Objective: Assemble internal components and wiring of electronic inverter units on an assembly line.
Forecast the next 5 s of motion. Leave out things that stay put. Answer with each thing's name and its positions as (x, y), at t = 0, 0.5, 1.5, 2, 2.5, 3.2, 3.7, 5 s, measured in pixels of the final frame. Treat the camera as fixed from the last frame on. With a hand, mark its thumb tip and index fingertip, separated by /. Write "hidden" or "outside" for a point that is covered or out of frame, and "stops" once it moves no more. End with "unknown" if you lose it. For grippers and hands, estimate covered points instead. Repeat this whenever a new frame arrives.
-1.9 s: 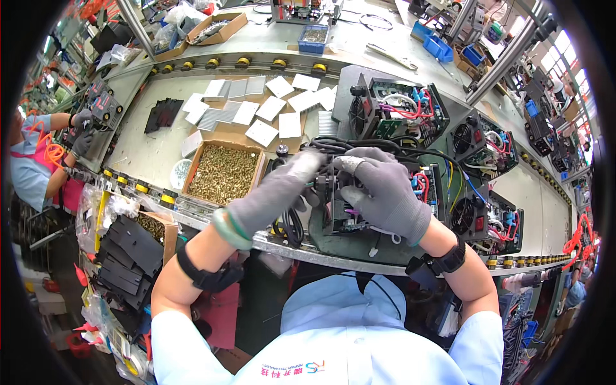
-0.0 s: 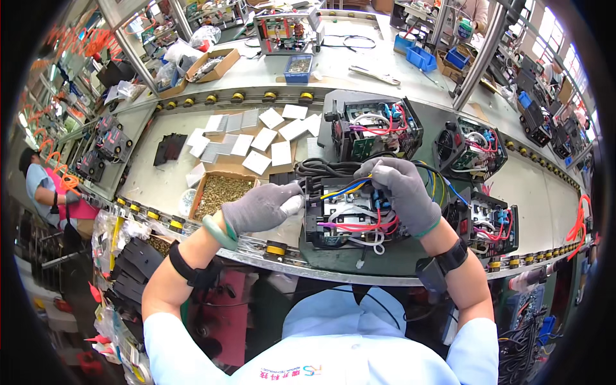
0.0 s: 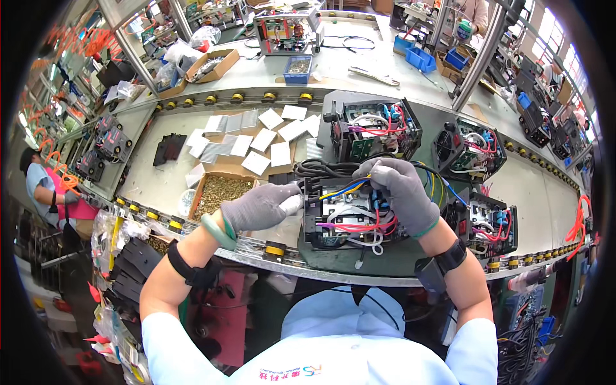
black power cord with yellow and blue leads: (300, 199) (304, 199) (280, 207) (277, 210) (274, 213) (270, 217) (273, 242) (284, 203)
left hand: (298, 203)/(301, 194) (292, 201)/(293, 189) (334, 187)/(331, 183) (339, 173)/(344, 176) (335, 194)/(347, 175) (316, 169)/(315, 163) (308, 205)/(317, 187) (300, 226)/(297, 231)
right hand: (376, 171)/(360, 178) (372, 174)/(363, 179) (352, 176)/(348, 176) (338, 167)/(332, 159) (358, 158)/(347, 155) (326, 178)/(321, 181) (319, 196)/(326, 195) (339, 221)/(335, 218)

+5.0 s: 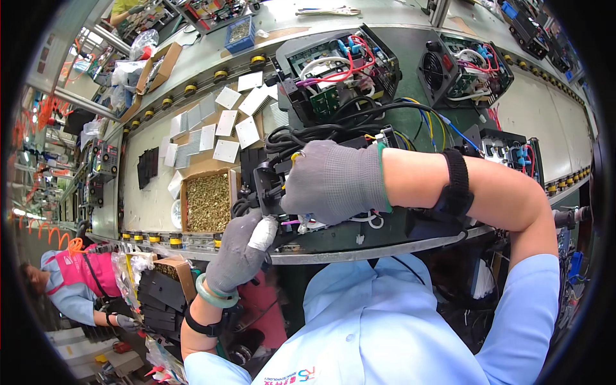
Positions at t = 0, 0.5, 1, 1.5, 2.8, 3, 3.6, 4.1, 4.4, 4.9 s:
black power cord with yellow and blue leads: (248, 204) (246, 204) (245, 206) (242, 210) (292, 179) (240, 215) (239, 217) (241, 216) (242, 218) (249, 228)
left hand: (272, 225)/(275, 227) (275, 227)/(274, 228) (276, 231)/(280, 224) (281, 223)/(280, 219) (292, 213)/(279, 205) (298, 242)/(275, 231) (306, 240)/(277, 231) (301, 237)/(283, 225) stops
right hand: (317, 205)/(313, 201) (323, 212)/(317, 206) (319, 217)/(318, 207) (325, 212)/(320, 206) (318, 205)/(319, 195) (330, 207)/(327, 201) (336, 215)/(333, 205) (328, 214)/(324, 205) (333, 214)/(320, 205) (395, 140)/(385, 118)

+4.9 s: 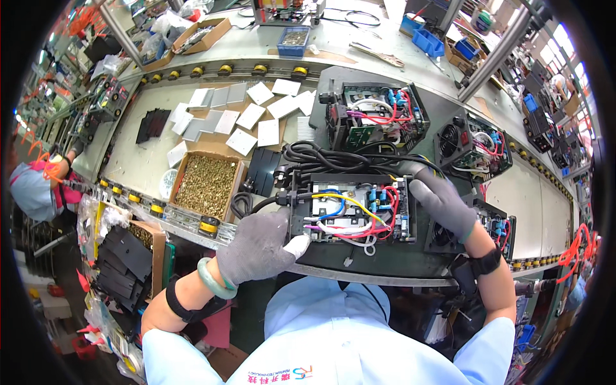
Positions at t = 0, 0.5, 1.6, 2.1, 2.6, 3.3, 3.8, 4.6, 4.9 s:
black power cord with yellow and blue leads: (326, 161) (340, 175) (349, 153) (291, 135) (327, 149) (326, 149) (328, 166) (312, 171) (312, 171)
bundled black power cord: (343, 157) (343, 157) (343, 157) (311, 156) (338, 112) (391, 157) (403, 162) (478, 196) (478, 196)
left hand: (308, 239)/(291, 225) (307, 260)/(290, 246) (384, 59)/(394, 62) (144, 1)/outside (181, 12)/(198, 11) (219, 70)/(231, 66) (291, 128)/(301, 136) (296, 106)/(309, 113) (285, 106)/(303, 128)
right hand: (410, 185)/(404, 166) (410, 185)/(412, 182) (397, 33)/outside (323, 162)/(322, 149) (349, 91)/(336, 80) (465, 168)/(470, 166) (307, 122)/(298, 83) (310, 113)/(294, 95) (316, 94)/(295, 90)

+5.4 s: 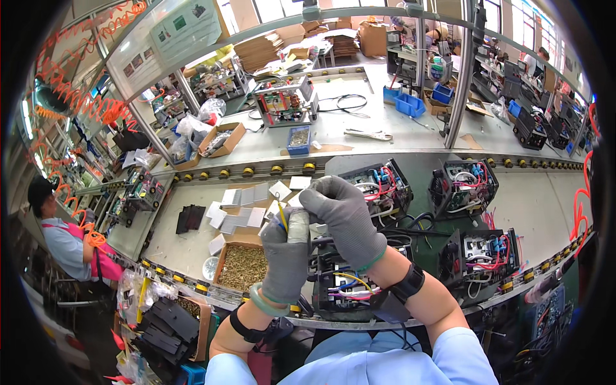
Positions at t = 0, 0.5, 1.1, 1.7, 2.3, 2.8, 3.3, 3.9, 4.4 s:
black power cord with yellow and blue leads: (322, 249) (329, 258) (338, 250) (344, 250) (342, 258) (353, 250) (343, 257) (327, 250) (300, 258)
left hand: (301, 209)/(312, 215) (312, 218)/(323, 223) (324, 217)/(333, 225) (323, 219)/(335, 233) (329, 226)/(342, 228) (317, 227)/(330, 237) (329, 224)/(343, 226) (286, 222)/(299, 208) (270, 172)/(294, 175)
right hand: (306, 191)/(303, 194) (308, 191)/(311, 206) (320, 211)/(313, 205) (331, 208)/(315, 202) (317, 209)/(319, 217) (349, 197)/(338, 190) (315, 203)/(317, 211) (342, 217)/(330, 190) (304, 265)/(287, 249)

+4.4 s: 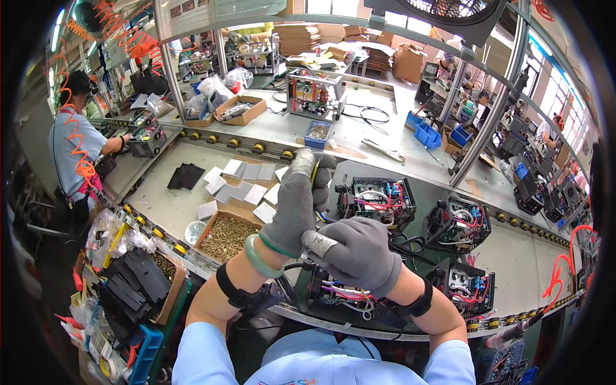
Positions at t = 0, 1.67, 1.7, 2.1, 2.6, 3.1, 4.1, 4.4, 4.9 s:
black power cord with yellow and blue leads: (313, 243) (326, 241) (326, 240) (331, 235) (341, 249) (342, 247) (340, 240) (337, 244) (337, 246)
left hand: (306, 152)/(327, 162) (324, 213)/(331, 212) (323, 217)/(330, 213) (320, 202)/(324, 190) (321, 194)/(317, 194) (327, 198)/(327, 195) (329, 199)/(331, 193) stops
right hand: (315, 251)/(307, 230) (332, 213)/(331, 202) (333, 214)/(330, 203) (334, 194)/(338, 190) (350, 180)/(347, 170) (356, 194)/(351, 187) stops

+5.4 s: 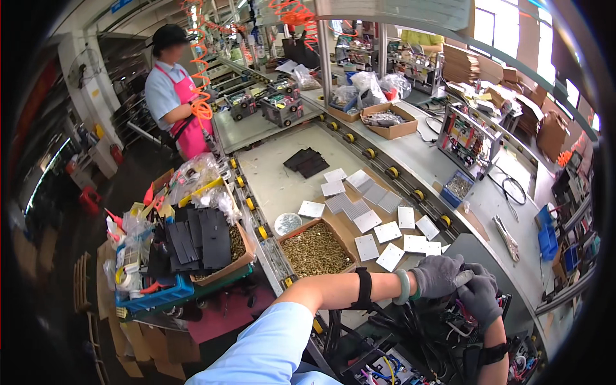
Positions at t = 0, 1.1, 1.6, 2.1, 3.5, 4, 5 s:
black power cord with yellow and blue leads: (414, 324) (424, 320) (423, 312) (412, 329) (381, 297) (383, 298) (387, 308)
left hand: (459, 279)/(453, 272) (465, 274)/(455, 271) (449, 271)/(443, 275) (428, 284)/(429, 294) (449, 261)/(437, 274) (444, 272)/(452, 265) (448, 274)/(451, 266)
right hand: (459, 290)/(458, 284) (466, 288)/(470, 287) (468, 288)/(472, 287) (468, 284)/(468, 286) (505, 270)/(495, 271) (503, 275)/(494, 276) (506, 276)/(500, 277)

